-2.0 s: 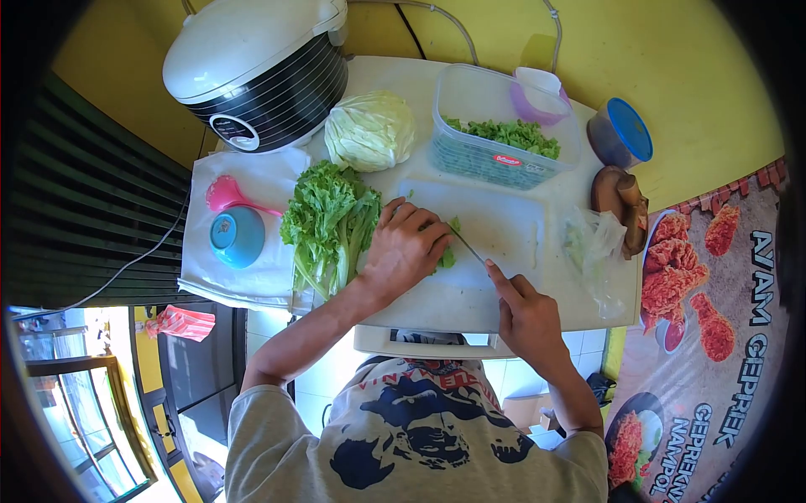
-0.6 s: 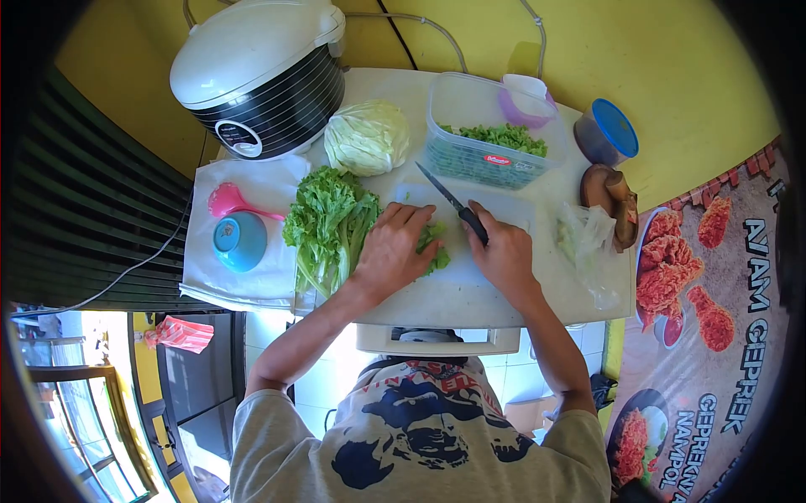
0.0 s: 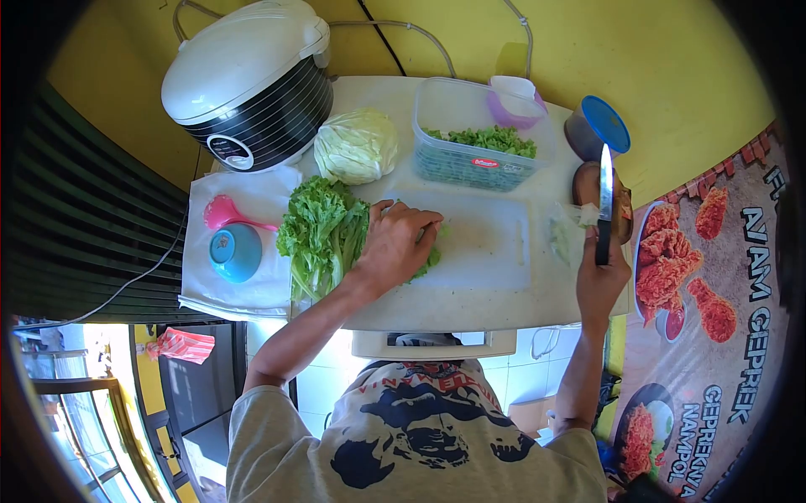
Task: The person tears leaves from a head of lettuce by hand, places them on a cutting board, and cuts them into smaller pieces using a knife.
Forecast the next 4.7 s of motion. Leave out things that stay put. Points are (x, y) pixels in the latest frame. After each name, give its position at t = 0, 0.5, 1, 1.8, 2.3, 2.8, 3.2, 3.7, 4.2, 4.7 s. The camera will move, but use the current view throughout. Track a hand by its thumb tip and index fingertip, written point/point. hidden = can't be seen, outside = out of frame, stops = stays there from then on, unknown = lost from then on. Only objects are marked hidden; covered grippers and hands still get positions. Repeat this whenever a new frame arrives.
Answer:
black-handled knife: (606, 209) (536, 229) (468, 257) (452, 253) (464, 261) (468, 237) (464, 206) (538, 176) (495, 195) (462, 217)
loose lettuce leaves: (428, 251) (422, 254) (420, 253) (419, 253) (420, 253) (420, 256) (425, 253) (406, 262) (444, 234) (444, 235)
left hand: (432, 230)/(438, 223) (419, 231)/(422, 220) (416, 227)/(416, 222) (414, 227)/(416, 223) (416, 222)/(418, 215) (429, 226)/(434, 218) (447, 235)/(455, 217) (402, 253)/(400, 233) (441, 228)/(427, 212) (429, 236)/(428, 206)
right hand: (590, 232)/(591, 231) (538, 262)/(542, 237) (485, 287)/(483, 259) (466, 294)/(461, 253) (481, 301)/(479, 262) (471, 262)/(477, 248) (467, 229)/(471, 221) (523, 171)/(527, 156) (455, 246)/(466, 239) (461, 229)/(472, 218)

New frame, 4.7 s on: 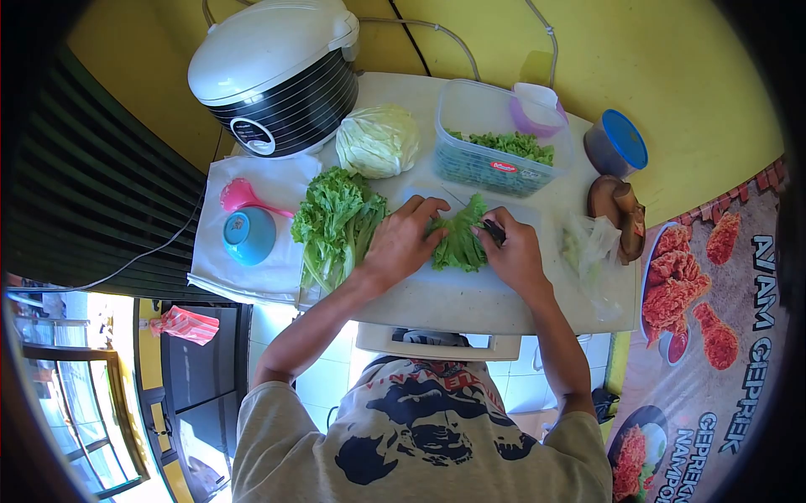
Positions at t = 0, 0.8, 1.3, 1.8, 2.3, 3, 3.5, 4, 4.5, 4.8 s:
black-handled knife: (477, 219) (487, 211) (489, 212) (474, 255) (468, 251) (468, 248) (480, 272) (505, 277) (495, 254) (485, 213)
loose lettuce leaves: (458, 235) (460, 234) (460, 229) (459, 229) (458, 228) (455, 228) (456, 232) (434, 236) (435, 241) (453, 250)
left hand: (443, 235)/(445, 205) (452, 235)/(442, 203) (441, 239)/(442, 223) (442, 237)/(436, 215) (442, 237)/(437, 215) (442, 237)/(435, 216) (443, 237)/(433, 216) (432, 237)/(432, 200) (443, 239)/(453, 195) (461, 252)/(475, 207)
right hand: (475, 231)/(487, 221) (478, 237)/(485, 225) (478, 232)/(489, 202) (479, 298)/(482, 255) (476, 296)/(477, 249) (477, 290)/(476, 244) (499, 321)/(490, 277) (525, 316)/(516, 278) (506, 286)/(508, 266) (467, 253)/(476, 243)

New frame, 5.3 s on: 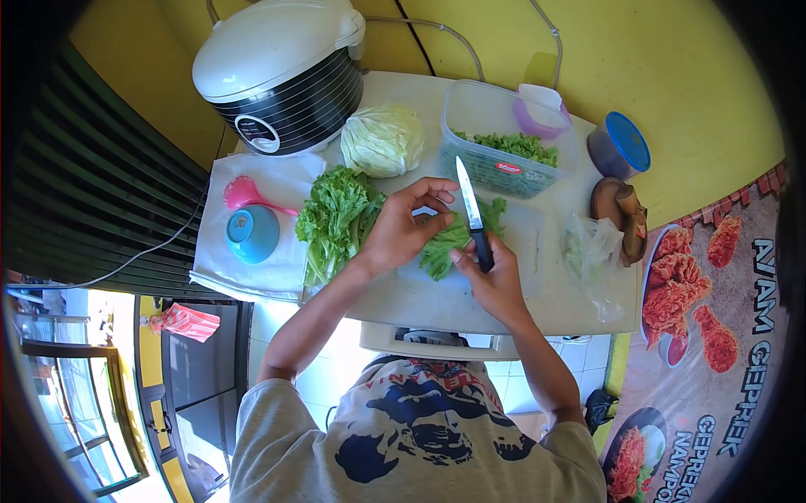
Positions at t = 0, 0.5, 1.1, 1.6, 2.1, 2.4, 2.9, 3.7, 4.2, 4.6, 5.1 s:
black-handled knife: (474, 218) (483, 217) (479, 222) (488, 210) (482, 219) (484, 216) (454, 202) (467, 245) (463, 237) (464, 240) (480, 267)
left hand: (448, 220)/(454, 189) (445, 244)/(452, 208) (444, 247)/(451, 226) (449, 240)/(451, 225) (452, 241)/(455, 218) (449, 237)/(441, 227) (437, 230)/(437, 218) (438, 236)/(441, 222) stops
right hand: (451, 256)/(468, 254) (457, 258)/(464, 245) (473, 246)/(470, 236) (465, 257)/(469, 246) (460, 247)/(466, 235) (464, 242)/(471, 236) (453, 227)/(461, 224) (477, 285)/(475, 245) (473, 276)/(470, 236) (477, 282)/(472, 239) (493, 304)/(491, 265)

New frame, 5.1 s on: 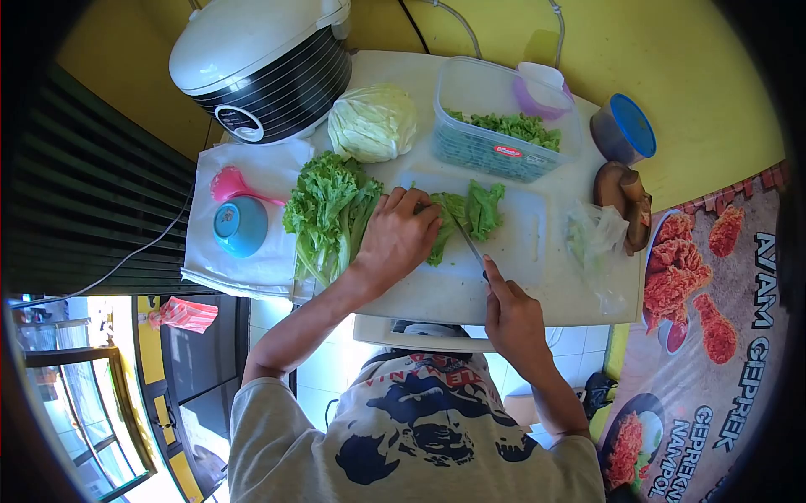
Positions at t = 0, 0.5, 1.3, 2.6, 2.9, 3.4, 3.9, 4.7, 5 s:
black-handled knife: (477, 257) (462, 246) (445, 226) (464, 257) (478, 238) (480, 203) (458, 201) (456, 248) (450, 241)
loose lettuce leaves: (443, 225) (436, 229) (436, 229) (428, 222) (426, 227) (434, 232) (441, 220) (419, 222) (420, 224)
left hand: (434, 222)/(435, 212) (433, 236)/(436, 220) (432, 237)/(433, 220) (424, 238)/(420, 202) (415, 243)/(435, 200) (420, 244)/(438, 205) (427, 220)/(435, 189) (408, 231)/(401, 191) (411, 242)/(409, 216)
right hand: (492, 295)/(490, 255) (473, 283)/(470, 247) (461, 270)/(455, 229) (479, 292)/(473, 255) (485, 271)/(488, 241) (459, 232)/(464, 216) (461, 227)/(469, 215) (466, 273)/(459, 238) (465, 289)/(460, 242)

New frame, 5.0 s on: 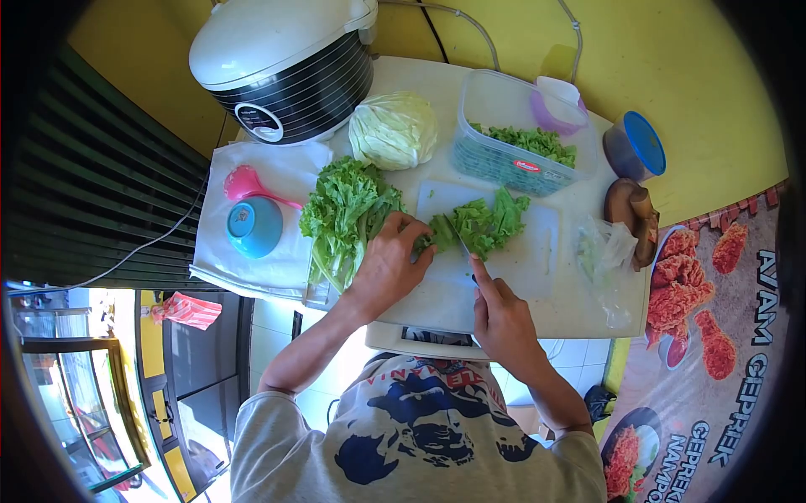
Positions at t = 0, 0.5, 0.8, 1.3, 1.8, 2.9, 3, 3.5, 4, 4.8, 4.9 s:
black-handled knife: (466, 251) (470, 261) (469, 259) (459, 243) (473, 262) (475, 240) (491, 227) (477, 211) (466, 207) (479, 271) (482, 270)
loose lettuce leaves: (437, 234) (442, 236) (442, 232) (442, 230) (444, 231) (439, 235) (446, 249) (446, 245) (449, 250) stops
left hand: (427, 251)/(427, 225) (442, 265)/(445, 233) (447, 266)/(443, 235) (444, 263)/(443, 232) (435, 241)/(437, 220) (444, 228)/(439, 221) (447, 229)/(443, 224) (447, 242)/(445, 215) (438, 242)/(431, 239) (431, 249)/(434, 229) (435, 248)/(438, 228)
right hand: (478, 300)/(477, 254) (480, 310)/(482, 264) (478, 308)/(478, 262) (467, 300)/(467, 246) (484, 311)/(484, 265) (470, 276)/(490, 230) (467, 269)/(494, 221) (455, 251)/(471, 212) (463, 244)/(469, 202) (491, 304)/(486, 263) (494, 303)/(490, 262)

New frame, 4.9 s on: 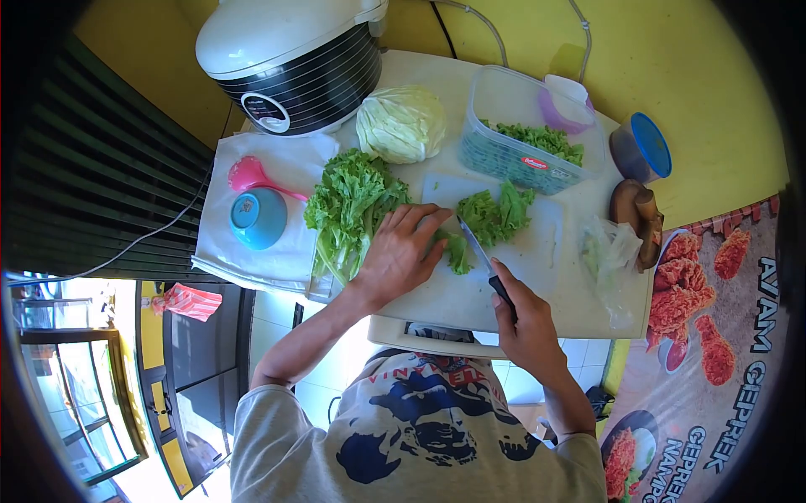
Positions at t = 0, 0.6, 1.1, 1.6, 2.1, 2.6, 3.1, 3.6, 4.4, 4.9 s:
black-handled knife: (487, 267) (487, 227) (478, 203) (460, 245) (458, 257) (462, 266) (472, 248) (465, 213) (451, 259) (446, 266)
loose lettuce leaves: (455, 248) (459, 249) (459, 236) (436, 231) (443, 231) (441, 232) (444, 230) (450, 238) (435, 234) (432, 233)
left hand: (441, 243)/(445, 223) (449, 244)/(450, 231) (443, 242)/(441, 228) (431, 232)/(423, 214) (431, 231)/(422, 221) (431, 231)/(424, 217) (443, 232)/(440, 214) (442, 244)/(437, 230) (425, 232)/(418, 232) (420, 237)/(414, 235)
right hand: (499, 300)/(497, 258) (475, 261)/(489, 249) (464, 241)/(473, 236) (469, 286)/(473, 237) (467, 312)/(469, 260) (475, 326)/(473, 273) (468, 281)/(481, 247) (459, 250)/(467, 228) (466, 314)/(463, 264) (461, 318)/(457, 268)

